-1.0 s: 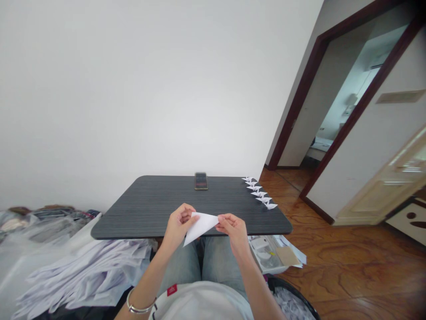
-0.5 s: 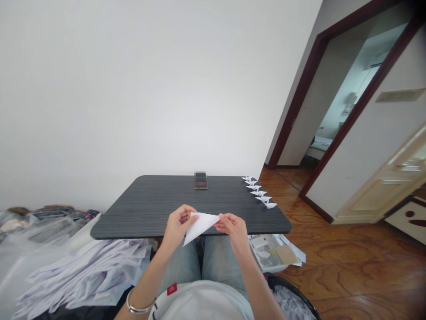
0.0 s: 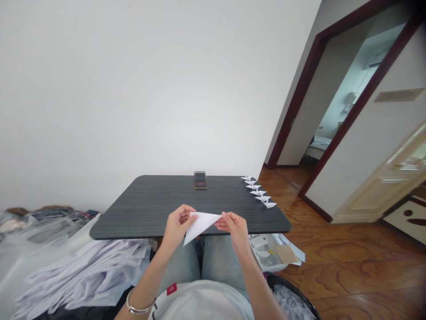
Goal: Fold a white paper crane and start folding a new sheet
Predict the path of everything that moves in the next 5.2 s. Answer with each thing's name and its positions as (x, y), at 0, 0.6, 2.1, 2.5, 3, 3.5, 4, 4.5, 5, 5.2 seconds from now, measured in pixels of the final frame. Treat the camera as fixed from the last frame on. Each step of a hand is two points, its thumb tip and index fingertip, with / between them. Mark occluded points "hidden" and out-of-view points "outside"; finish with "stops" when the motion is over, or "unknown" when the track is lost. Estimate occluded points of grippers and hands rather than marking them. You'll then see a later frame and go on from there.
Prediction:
left hand: (198, 216)/(194, 214) (198, 216)/(193, 213) (199, 217)/(197, 214) (198, 217)/(197, 214) (198, 216)/(197, 214) (199, 216)/(197, 214) (199, 216)/(197, 214) (199, 215)/(197, 210) (204, 222)/(200, 205) (203, 224)/(202, 207)
right hand: (222, 212)/(220, 219) (222, 213)/(220, 217) (222, 213)/(221, 218) (224, 213)/(221, 215) (223, 213)/(221, 218) (223, 213)/(221, 217) (222, 214)/(220, 214) (218, 219)/(219, 219) stops

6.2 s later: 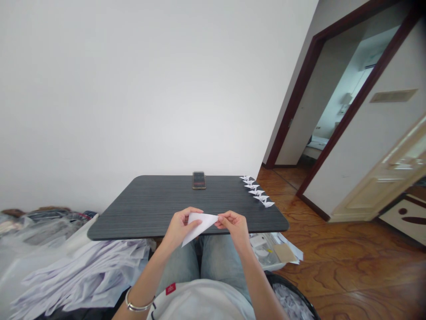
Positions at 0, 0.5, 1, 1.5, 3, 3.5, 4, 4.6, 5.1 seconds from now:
left hand: (202, 221)/(202, 214) (203, 219)/(203, 213) (206, 220)/(204, 215) (201, 215)/(197, 210) (197, 213)/(196, 202) (197, 215)/(197, 205) (198, 215)/(198, 205) (198, 216)/(199, 207) (201, 217)/(201, 208)
right hand: (218, 216)/(217, 218) (219, 214)/(217, 219) (215, 217)/(216, 222) (203, 228)/(203, 231) (211, 224)/(211, 216) (216, 219)/(212, 217) (216, 218)/(212, 217) (215, 217)/(212, 221) (216, 219)/(213, 216)

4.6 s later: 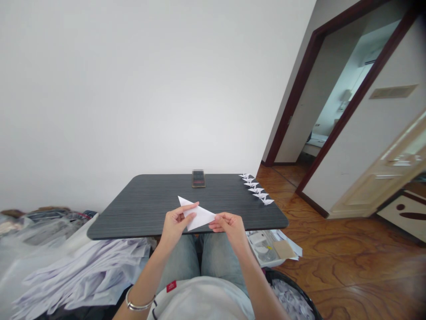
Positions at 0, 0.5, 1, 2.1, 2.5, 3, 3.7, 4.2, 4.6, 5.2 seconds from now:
left hand: (197, 214)/(198, 205) (200, 215)/(200, 206) (198, 215)/(199, 206) (198, 216)/(201, 212) stops

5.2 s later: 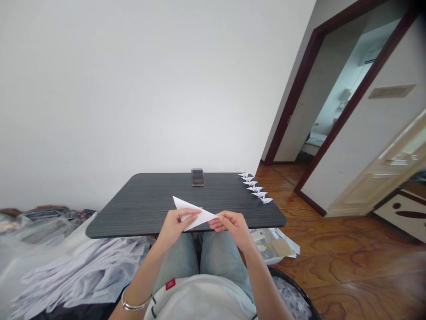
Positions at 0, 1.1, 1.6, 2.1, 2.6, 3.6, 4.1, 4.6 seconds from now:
left hand: (198, 216)/(201, 212) (198, 218)/(202, 214) (197, 217)/(200, 212) (196, 215)/(199, 208) (197, 215)/(199, 207) (198, 214)/(200, 207) (196, 214)/(198, 206) (201, 216)/(200, 200)

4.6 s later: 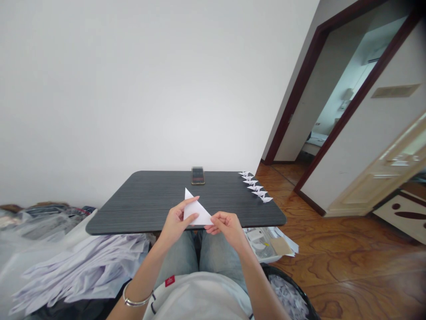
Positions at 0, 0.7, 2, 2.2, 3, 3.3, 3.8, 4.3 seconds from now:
white folded paper triangle: (195, 212) (199, 219) (206, 214) (205, 217) (202, 209) (202, 210) (205, 210) (201, 214)
left hand: (199, 214)/(199, 198) (201, 210)/(200, 205) (209, 217)/(204, 211) (208, 219)/(207, 213) (200, 211)/(196, 215) (199, 210)/(192, 216) (195, 220)/(199, 211) (203, 237)/(208, 222)
right hand: (210, 217)/(209, 222) (205, 220)/(207, 226) (214, 211)/(216, 217) (218, 208)/(219, 216) (219, 207)/(219, 215) (218, 208)/(219, 218) (214, 212)/(216, 218) (213, 213)/(216, 220)

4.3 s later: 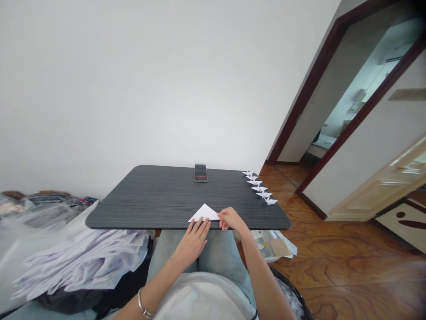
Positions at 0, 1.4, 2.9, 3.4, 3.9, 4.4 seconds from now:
right hand: (217, 214)/(220, 222) (213, 233)/(207, 218) (218, 233)/(216, 220) (223, 231)/(221, 221) (221, 230)/(217, 221) (225, 229)/(223, 221)

